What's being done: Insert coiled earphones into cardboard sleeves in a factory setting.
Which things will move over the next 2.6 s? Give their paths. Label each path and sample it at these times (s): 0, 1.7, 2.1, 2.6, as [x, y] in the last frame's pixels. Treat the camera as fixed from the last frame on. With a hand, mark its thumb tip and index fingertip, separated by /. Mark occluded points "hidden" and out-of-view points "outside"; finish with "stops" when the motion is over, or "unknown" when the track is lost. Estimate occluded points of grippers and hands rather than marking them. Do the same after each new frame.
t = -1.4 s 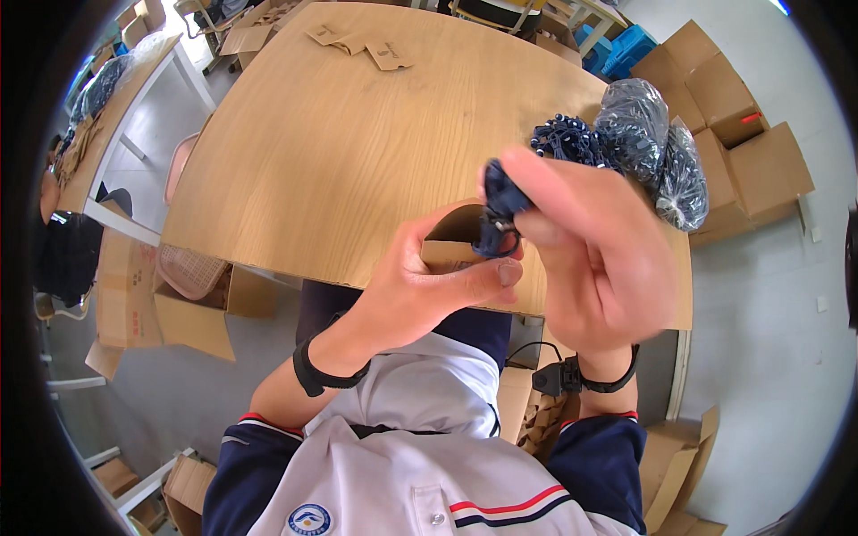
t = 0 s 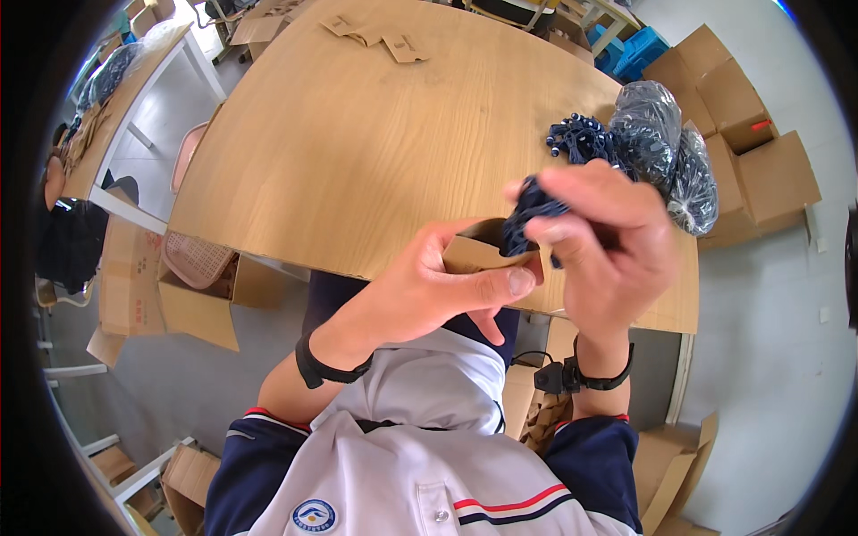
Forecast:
brown cardboard sleeve: [483, 251] [438, 230] [440, 235] [459, 230]
coiled navy earphones: [528, 217] [532, 225] [542, 224] [704, 142]
left hand: [529, 280]/[536, 262] [501, 229]/[497, 215] [500, 243]/[490, 203] [482, 242]/[489, 208]
right hand: [541, 207]/[554, 174] [538, 235]/[563, 181] [548, 226]/[552, 194] [718, 134]/[747, 103]

